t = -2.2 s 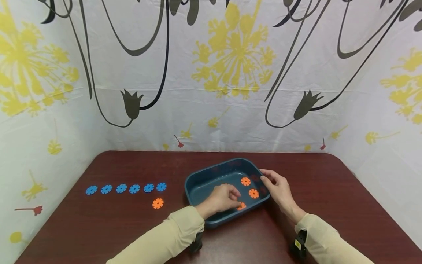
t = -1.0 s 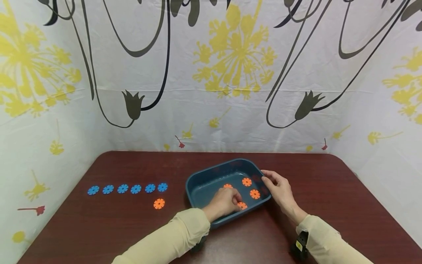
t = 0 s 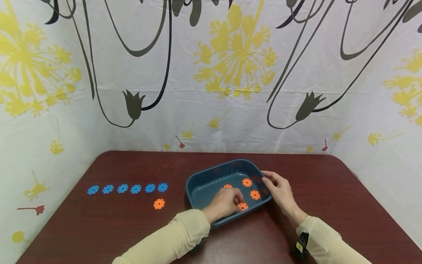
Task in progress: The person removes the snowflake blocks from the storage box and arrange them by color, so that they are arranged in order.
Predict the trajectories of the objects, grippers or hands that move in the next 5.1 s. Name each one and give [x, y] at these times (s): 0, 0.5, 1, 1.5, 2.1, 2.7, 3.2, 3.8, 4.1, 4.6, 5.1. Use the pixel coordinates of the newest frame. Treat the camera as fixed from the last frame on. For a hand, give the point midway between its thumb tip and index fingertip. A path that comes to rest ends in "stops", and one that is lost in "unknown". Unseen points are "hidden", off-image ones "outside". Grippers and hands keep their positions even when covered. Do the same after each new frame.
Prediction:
orange snowflake block: [243, 206] [243, 206] [243, 205] [244, 198] [230, 192] [202, 186] [172, 190] [149, 198] [147, 200] [145, 202] [145, 202]
left hand: [246, 207] [248, 207] [247, 203] [248, 196] [233, 189] [204, 183] [174, 188] [151, 195] [149, 198] [147, 200] [145, 202]

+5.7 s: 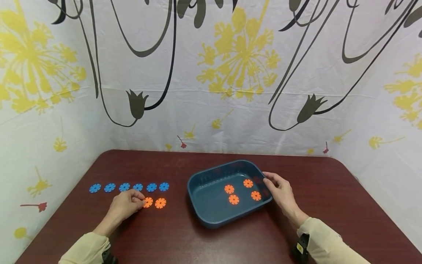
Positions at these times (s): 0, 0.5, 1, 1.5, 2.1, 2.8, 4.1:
left hand: [147, 202] [166, 191] [207, 188] [230, 190] [239, 194] [239, 199] [240, 199]

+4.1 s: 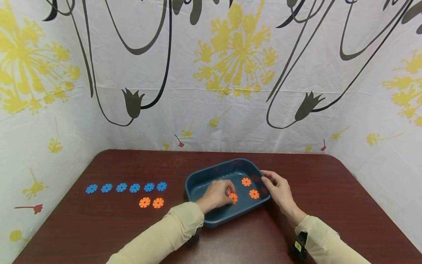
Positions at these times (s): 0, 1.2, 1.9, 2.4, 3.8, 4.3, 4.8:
orange snowflake block: [233, 198] [229, 191] [198, 185] [157, 191] [128, 203] stops
left hand: [238, 198] [233, 190] [201, 183] [160, 187] [130, 201] [136, 195] [198, 184]

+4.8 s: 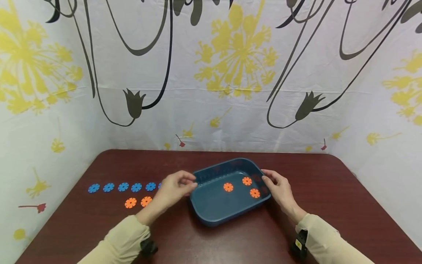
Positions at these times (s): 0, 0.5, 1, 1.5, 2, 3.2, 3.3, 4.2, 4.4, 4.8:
orange snowflake block: [228, 187] [228, 187] [228, 187] [228, 187] [229, 189] [192, 176] [182, 177] [117, 199] stops
left hand: [199, 183] [230, 180] [235, 182] [234, 185] [233, 188] [196, 174] [185, 175] [121, 197] [120, 198] [134, 189]

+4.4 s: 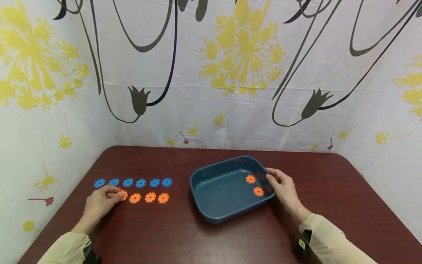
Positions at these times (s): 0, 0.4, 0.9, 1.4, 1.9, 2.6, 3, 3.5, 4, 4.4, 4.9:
orange snowflake block: [258, 191] [258, 191] [258, 191] [258, 191] [258, 191] [259, 192] [259, 192] [256, 192] [240, 179] [202, 176] [132, 182]
left hand: [125, 194] [138, 186] [222, 178] [257, 181] [260, 187] [264, 192] [264, 193] [261, 191] [245, 178] [205, 174] [136, 180]

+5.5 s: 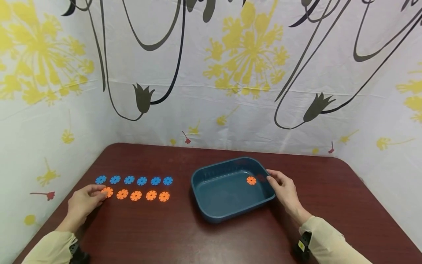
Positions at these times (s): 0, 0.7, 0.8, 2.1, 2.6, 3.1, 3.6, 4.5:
left hand: [109, 191] [119, 183] [126, 179] [253, 172] [256, 179] [256, 180] [256, 183] [256, 178]

